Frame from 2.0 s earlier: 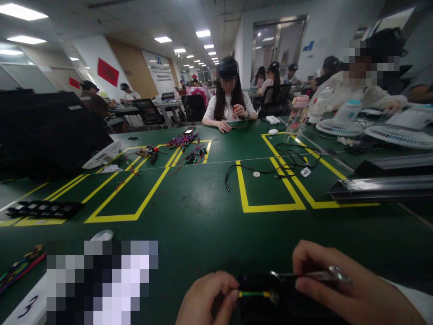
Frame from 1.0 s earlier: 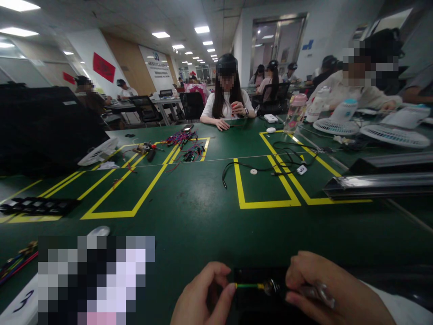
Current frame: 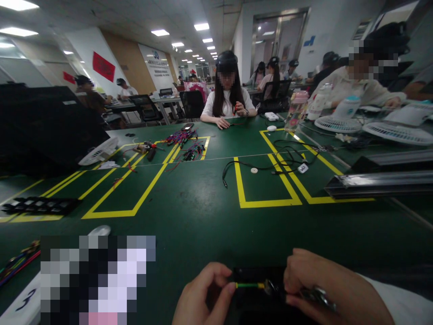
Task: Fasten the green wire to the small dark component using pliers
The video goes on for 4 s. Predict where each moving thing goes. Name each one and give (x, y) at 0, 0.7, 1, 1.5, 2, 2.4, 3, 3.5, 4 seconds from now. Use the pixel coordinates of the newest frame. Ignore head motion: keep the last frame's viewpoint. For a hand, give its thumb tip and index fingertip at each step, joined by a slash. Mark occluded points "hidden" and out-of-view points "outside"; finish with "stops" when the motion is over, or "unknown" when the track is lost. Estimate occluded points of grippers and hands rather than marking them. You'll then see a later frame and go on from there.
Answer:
silver metal wrench: (304, 292) (298, 280) (309, 283) (303, 283) (303, 287) (296, 279) (307, 279) (302, 288) (301, 286)
right hand: (291, 295)/(295, 302) (293, 288)/(289, 290) (300, 285)/(301, 290) (294, 285)/(293, 290) (293, 290)/(292, 297) (290, 288)/(288, 292) (297, 285)/(296, 289) (292, 290)/(295, 298) (292, 290)/(294, 296)

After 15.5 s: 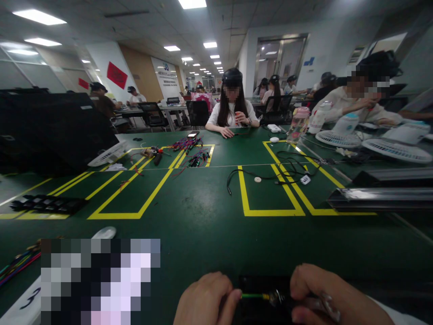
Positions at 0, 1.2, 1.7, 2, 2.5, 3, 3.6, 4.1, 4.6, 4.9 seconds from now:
silver metal wrench: (309, 302) (307, 298) (317, 289) (320, 290) (317, 290) (316, 290) (316, 290) (308, 299) (305, 298) (305, 282)
right hand: (281, 306)/(290, 301) (299, 308)/(296, 305) (306, 297)/(312, 297) (306, 294)/(312, 299) (305, 296)/(310, 300) (304, 295)/(307, 298) (305, 297)/(308, 301) (293, 300)/(300, 307) (295, 304)/(297, 308) (294, 287)/(297, 291)

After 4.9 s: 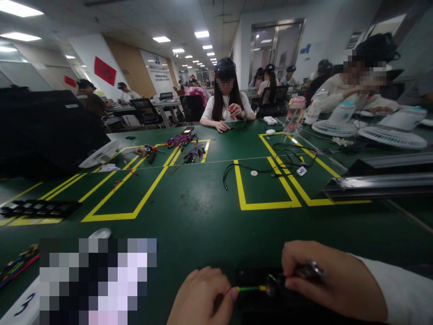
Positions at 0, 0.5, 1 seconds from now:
silver metal wrench: (300, 273) (303, 286) (307, 299)
left hand: (230, 290)/(225, 312) (239, 277)/(230, 284) (240, 273)/(228, 283)

